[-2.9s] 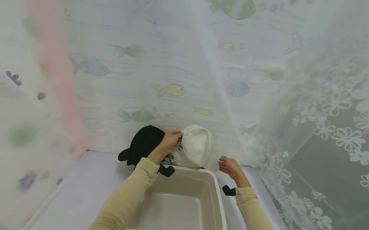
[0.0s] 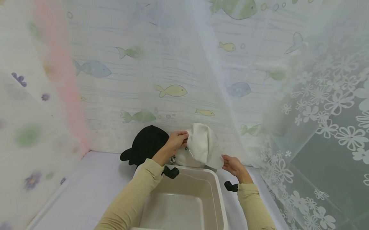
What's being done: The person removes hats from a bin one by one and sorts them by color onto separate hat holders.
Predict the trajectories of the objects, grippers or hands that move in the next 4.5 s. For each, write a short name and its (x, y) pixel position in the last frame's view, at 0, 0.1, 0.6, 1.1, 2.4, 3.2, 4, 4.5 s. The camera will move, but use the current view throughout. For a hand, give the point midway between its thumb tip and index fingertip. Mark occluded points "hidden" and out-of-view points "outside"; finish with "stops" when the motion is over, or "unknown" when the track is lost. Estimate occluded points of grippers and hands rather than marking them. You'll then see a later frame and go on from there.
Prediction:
white baseball cap: (202, 146) (202, 145) (196, 145) (193, 150) (194, 149) (193, 149) (193, 151) hidden
left hand: (187, 133) (185, 132) (176, 132) (173, 144) (172, 138) unknown

